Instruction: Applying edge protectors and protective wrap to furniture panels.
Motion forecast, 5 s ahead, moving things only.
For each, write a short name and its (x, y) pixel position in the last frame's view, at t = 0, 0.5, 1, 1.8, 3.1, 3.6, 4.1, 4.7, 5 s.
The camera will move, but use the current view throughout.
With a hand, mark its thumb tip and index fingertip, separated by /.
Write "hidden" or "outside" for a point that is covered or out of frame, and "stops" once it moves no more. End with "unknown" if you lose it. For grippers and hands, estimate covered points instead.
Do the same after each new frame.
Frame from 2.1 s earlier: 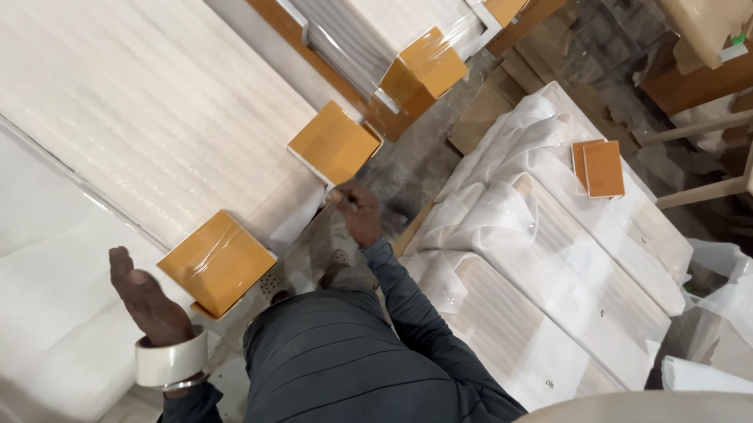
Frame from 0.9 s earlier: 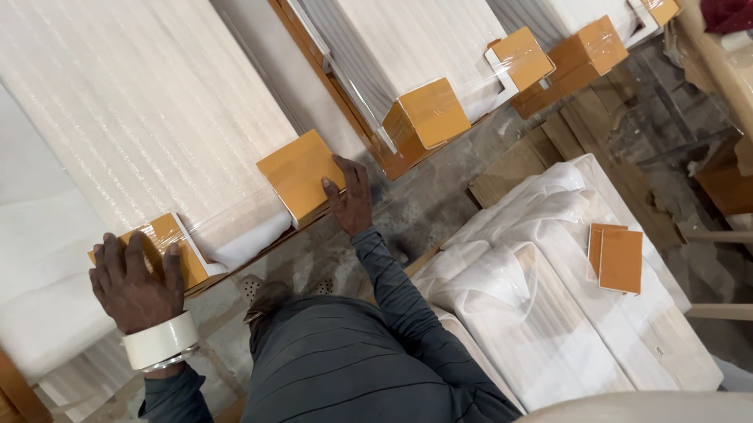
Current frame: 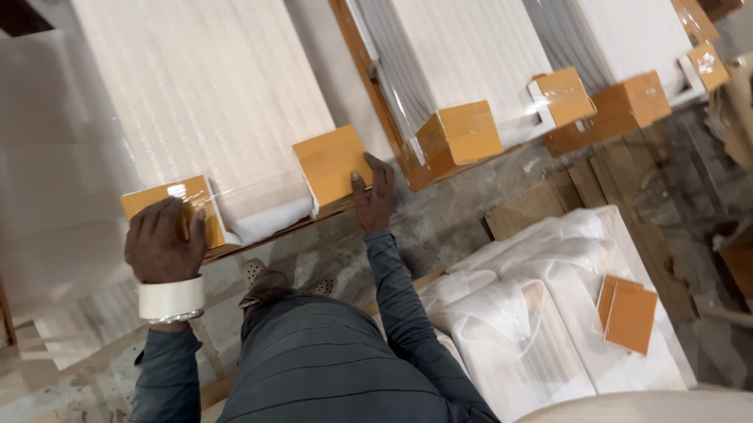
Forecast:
left hand: (198, 212)/(178, 208) (198, 208)/(184, 204) (196, 208)/(183, 207) (197, 208)/(183, 205) (195, 213)/(183, 208) (197, 217)/(184, 212) (204, 250)/(198, 254) (219, 268)/(213, 273) (214, 274)/(206, 277)
right hand: (354, 173)/(365, 155) (356, 173)/(367, 156) (355, 172)/(366, 155) (357, 172)/(367, 155) (357, 175)/(368, 159) (363, 181)/(372, 166) (351, 198)/(357, 180) (306, 208)/(310, 198) (300, 209)/(309, 200)

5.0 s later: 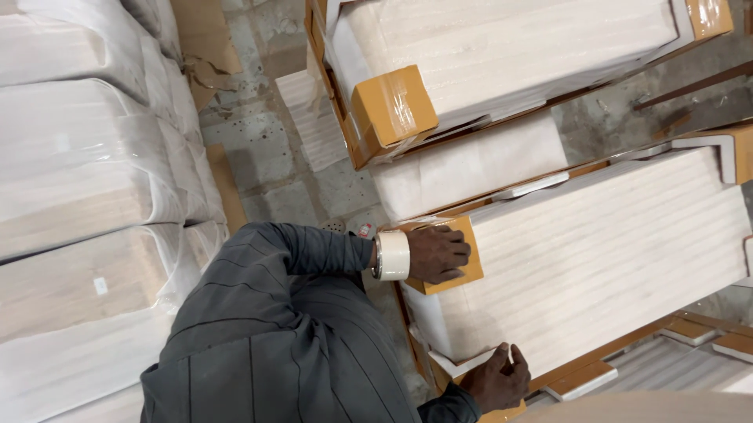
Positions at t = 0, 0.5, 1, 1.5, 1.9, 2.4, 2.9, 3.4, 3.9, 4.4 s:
left hand: (462, 277)/(456, 264) (454, 279)/(463, 260) (441, 275)/(465, 258) (441, 274)/(456, 259) (434, 270)/(450, 258) (434, 264)/(448, 253) stops
right hand: (506, 346)/(511, 350) (507, 333)/(507, 341) (509, 333)/(512, 341) (501, 339)/(508, 346) (496, 335)/(506, 341) (492, 334)/(501, 340) stops

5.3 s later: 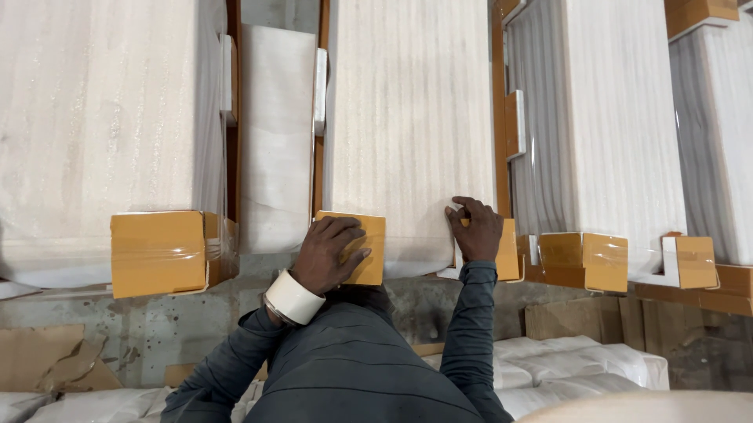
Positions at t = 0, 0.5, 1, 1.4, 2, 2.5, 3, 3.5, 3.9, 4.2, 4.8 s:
left hand: (368, 252)/(361, 234) (369, 252)/(362, 235) (369, 251)/(362, 233) (369, 250)/(361, 234) (369, 250)/(362, 231) (369, 249)/(363, 230) (367, 248)/(359, 230) (364, 246)/(357, 229) (345, 227)/(338, 213) (299, 279)/(290, 267) (238, 322)/(234, 307)
right hand: (447, 210)/(455, 202) (448, 212)/(455, 203) (448, 210)/(455, 202) (448, 210)/(455, 202) (451, 210)/(458, 202) (452, 208)/(459, 200) (450, 208)/(456, 199) (449, 204)/(455, 196) (435, 191)/(440, 184) (398, 193)/(400, 185) (279, 247)/(283, 238)

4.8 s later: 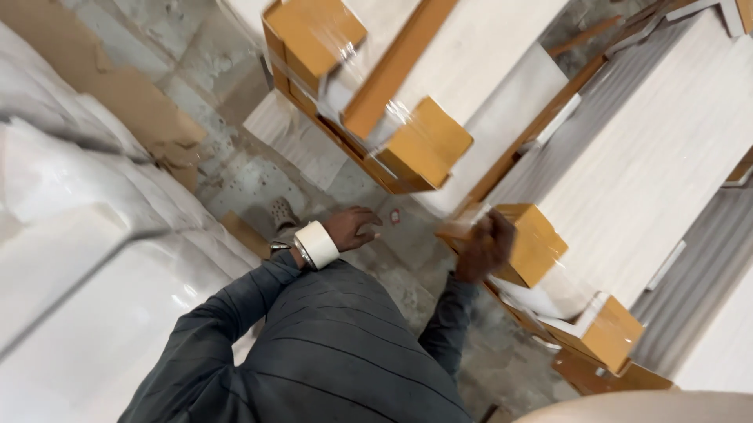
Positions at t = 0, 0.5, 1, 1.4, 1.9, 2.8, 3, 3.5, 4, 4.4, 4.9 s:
long orange cardboard edge protector: (398, 65) (427, 57) (450, 44) outside outside (356, 12) (353, 15) (348, 27) (330, 7) outside outside
long orange cardboard edge protector: hidden (421, 75) (421, 75) (421, 75) (421, 75) (421, 75) (421, 75) (421, 75) (421, 75) (414, 68) (441, 110)
left hand: (377, 237)/(379, 224) (302, 191)/(305, 179) (286, 138)/(288, 130) (278, 119)/(286, 111) (254, 106)/(263, 101) (258, 117)/(271, 112) (256, 110)/(274, 102) (292, 104)/(302, 69) (293, 102)/(301, 64) (295, 101)/(305, 66) (308, 84)/(309, 48)
right hand: (487, 218)/(492, 214) (399, 115)/(421, 103) (435, 130)/(456, 118) (399, 64)/(421, 54) (379, 35)/(395, 26) (380, 41)/(396, 33) (385, 40)/(397, 30) (378, 41)/(397, 36) (373, 43)/(393, 39) (364, 56)/(391, 44) (415, 129)/(441, 123)

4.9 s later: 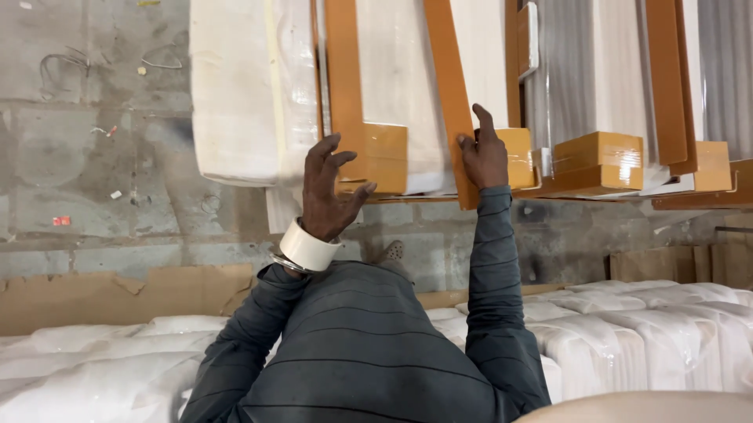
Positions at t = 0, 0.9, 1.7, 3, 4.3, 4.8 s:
long orange cardboard edge protector: (451, 100) (489, 74) (470, 90) (466, 104) (476, 61) (472, 70)
long orange cardboard edge protector: (666, 82) (666, 82) (666, 82) (666, 82) (697, 74) (623, 90)
left hand: (375, 185)/(353, 156) (515, 149)/(500, 118) (503, 141)/(486, 98) (496, 145)/(495, 107) (508, 143)/(503, 115) (507, 148)/(502, 121)
right hand: (460, 136)/(472, 111) (502, 94)/(489, 81) (499, 87)/(481, 80) (464, 181)/(483, 155) (679, 115)/(702, 94) (610, 133)/(634, 110)

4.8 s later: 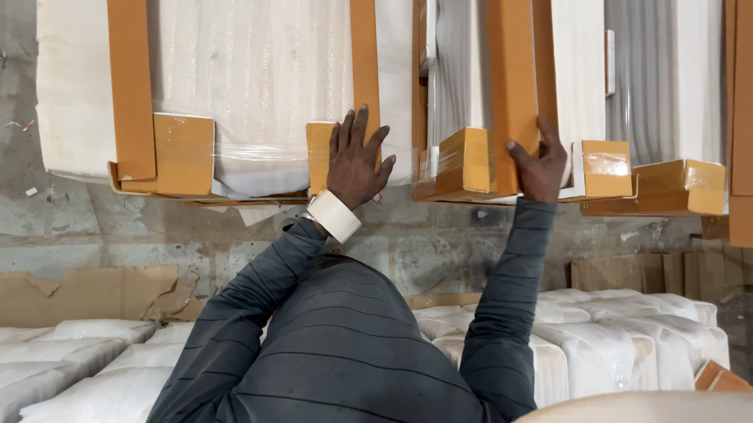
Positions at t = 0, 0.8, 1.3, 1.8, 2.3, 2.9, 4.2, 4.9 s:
long orange cardboard edge protector: (365, 73) (341, 79) (338, 72) (357, 106) (357, 106) (357, 106) (357, 106) hidden
long orange cardboard edge protector: (513, 96) (442, 99) (428, 86) (441, 99) (476, 111) (527, 125) (499, 108) (499, 108)
long orange cardboard edge protector: (545, 68) (545, 68) (545, 68) (545, 68) (545, 68) (565, 108) (621, 32) (583, 98)
left hand: (391, 158)/(385, 129) (375, 173)/(369, 144) (371, 177)/(369, 146) (461, 212)/(450, 156) (459, 184)/(461, 154) (490, 171)/(485, 146) (555, 76)/(533, 32) (530, 101)/(497, 56)
right hand: (508, 143)/(537, 117) (456, 132)/(481, 108) (445, 123)/(475, 106) (461, 124)/(486, 109) (460, 127)/(496, 110) (542, 111)/(547, 100) (546, 137)/(551, 118) (558, 152)/(552, 139)

